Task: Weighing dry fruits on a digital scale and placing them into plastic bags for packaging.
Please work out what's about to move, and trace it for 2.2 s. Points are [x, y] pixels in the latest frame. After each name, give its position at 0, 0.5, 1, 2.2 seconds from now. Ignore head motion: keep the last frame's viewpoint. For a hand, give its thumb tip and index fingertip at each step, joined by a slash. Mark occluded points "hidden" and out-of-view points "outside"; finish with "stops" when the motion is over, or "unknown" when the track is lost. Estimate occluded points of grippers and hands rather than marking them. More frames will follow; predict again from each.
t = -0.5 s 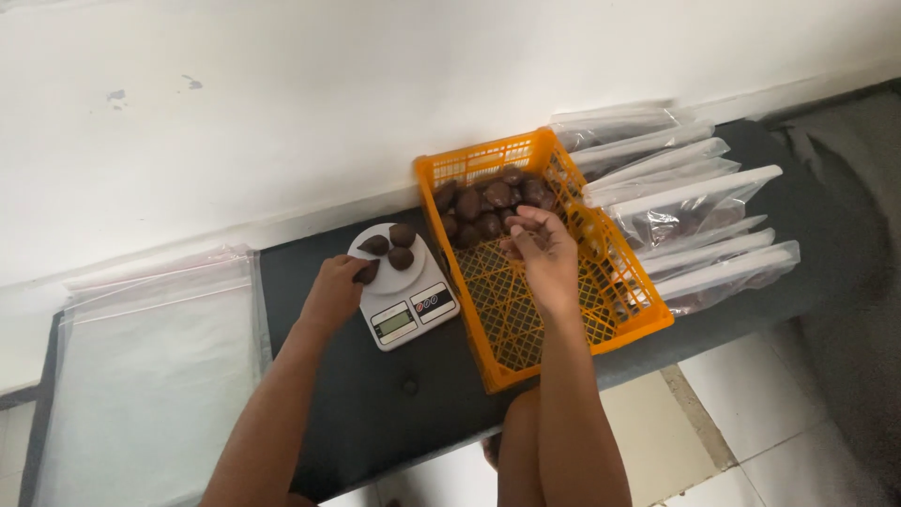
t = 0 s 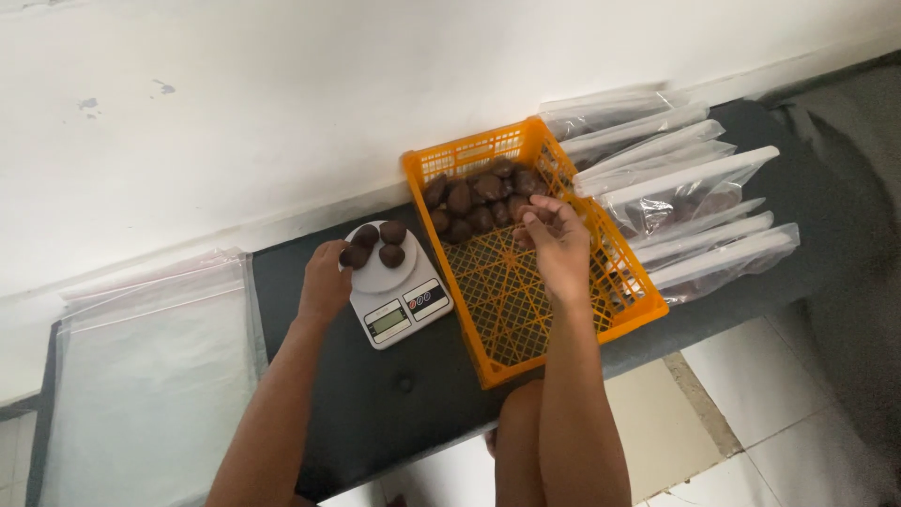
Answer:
dark brown dried fruit: [460, 230] [460, 230] [462, 243] [366, 281]
left hand: [346, 265]/[348, 244] [341, 331]/[335, 308] [343, 339]/[336, 316] [323, 337]/[315, 317]
right hand: [530, 216]/[533, 200] [468, 243]/[468, 205] [470, 256]/[470, 232] [380, 289]/[377, 265]

